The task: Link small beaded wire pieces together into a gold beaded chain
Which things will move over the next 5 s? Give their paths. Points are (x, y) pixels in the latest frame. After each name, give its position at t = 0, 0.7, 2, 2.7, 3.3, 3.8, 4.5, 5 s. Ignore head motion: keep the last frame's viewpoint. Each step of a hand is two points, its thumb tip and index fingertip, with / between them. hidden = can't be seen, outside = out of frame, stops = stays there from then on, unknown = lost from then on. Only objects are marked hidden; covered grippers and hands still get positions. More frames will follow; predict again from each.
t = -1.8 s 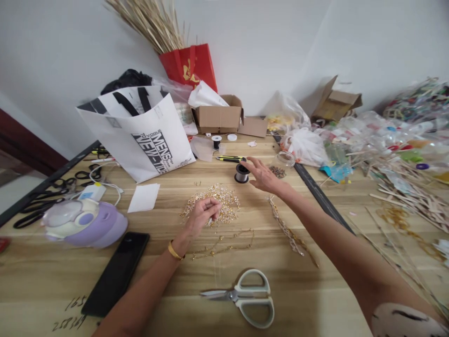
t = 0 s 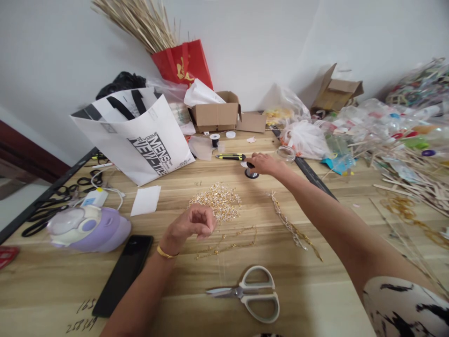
left hand: (209, 233)/(208, 231) (223, 229)/(217, 230) (232, 217)/(230, 220) (229, 214)/(226, 216) (227, 215)/(225, 217) (232, 218)/(230, 220) (236, 220)/(234, 222) (248, 226)/(250, 227)
right hand: (251, 169)/(246, 163) (229, 225)/(225, 228) (235, 217)/(232, 220) (245, 209)/(244, 214) (247, 208)/(243, 208) (236, 217)/(232, 219) (248, 215)/(246, 218) (257, 214)/(254, 216)

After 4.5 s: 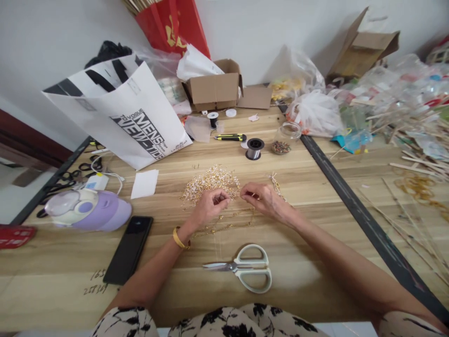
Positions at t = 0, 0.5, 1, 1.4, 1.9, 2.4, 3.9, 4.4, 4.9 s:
left hand: (230, 202)/(229, 204) (244, 208)/(246, 209) (237, 205)/(240, 208) (234, 210)/(234, 214) (203, 231)/(205, 229) (195, 237)/(197, 239) unknown
right hand: (243, 197)/(241, 200) (254, 196)/(250, 198) (255, 199)/(252, 201) stops

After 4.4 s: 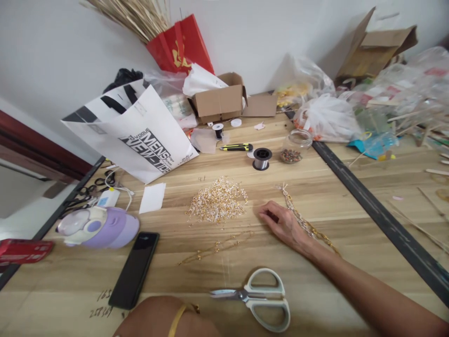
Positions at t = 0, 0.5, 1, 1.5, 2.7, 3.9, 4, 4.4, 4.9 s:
right hand: (263, 214)/(261, 218) (263, 215)/(261, 218) (263, 222)/(257, 224) (260, 224)/(256, 226) (263, 217)/(264, 221) (265, 217)/(264, 222) (265, 218)/(263, 222) (263, 220)/(257, 211) (261, 204)/(259, 206)

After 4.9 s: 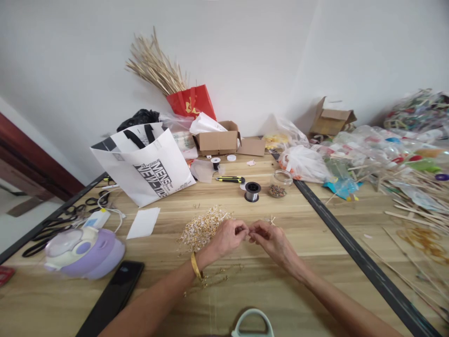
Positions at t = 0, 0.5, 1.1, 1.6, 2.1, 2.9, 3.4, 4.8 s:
left hand: (245, 232)/(249, 239) (248, 180)/(250, 167) (223, 233)/(225, 235) (226, 233)/(223, 238) (226, 225)/(225, 227) (226, 230)/(227, 234) (227, 232)/(226, 239) (245, 245)/(245, 250)
right hand: (251, 234)/(249, 235) (250, 236)/(250, 242) (248, 241)/(246, 244) (248, 241)/(246, 245) (248, 241)/(247, 245) (247, 244)/(247, 247) stops

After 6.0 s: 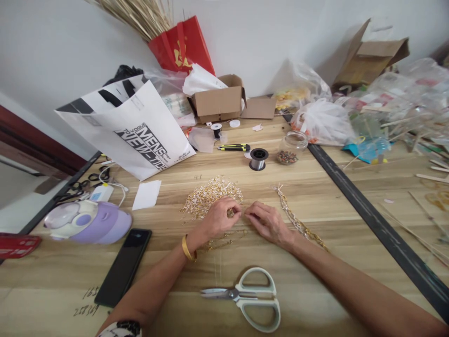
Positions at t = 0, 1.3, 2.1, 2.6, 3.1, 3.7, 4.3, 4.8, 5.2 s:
left hand: (238, 213)/(239, 217) (240, 213)/(240, 217) (239, 211)/(240, 214) (226, 206)/(227, 210) (226, 204)/(225, 210) (224, 201)/(225, 206) stops

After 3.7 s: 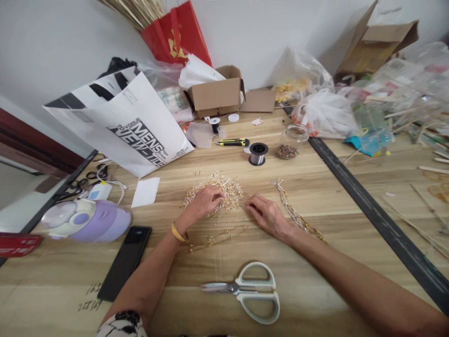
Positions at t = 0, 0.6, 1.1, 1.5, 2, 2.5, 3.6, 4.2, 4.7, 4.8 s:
left hand: (223, 198)/(224, 202) (223, 200)/(225, 202) (224, 199)/(225, 202) (224, 199)/(224, 202) (225, 200)/(227, 202) (223, 201)/(228, 199) (226, 199)/(227, 199) (220, 193)/(222, 192) (178, 179)/(180, 177) (170, 181)/(173, 181)

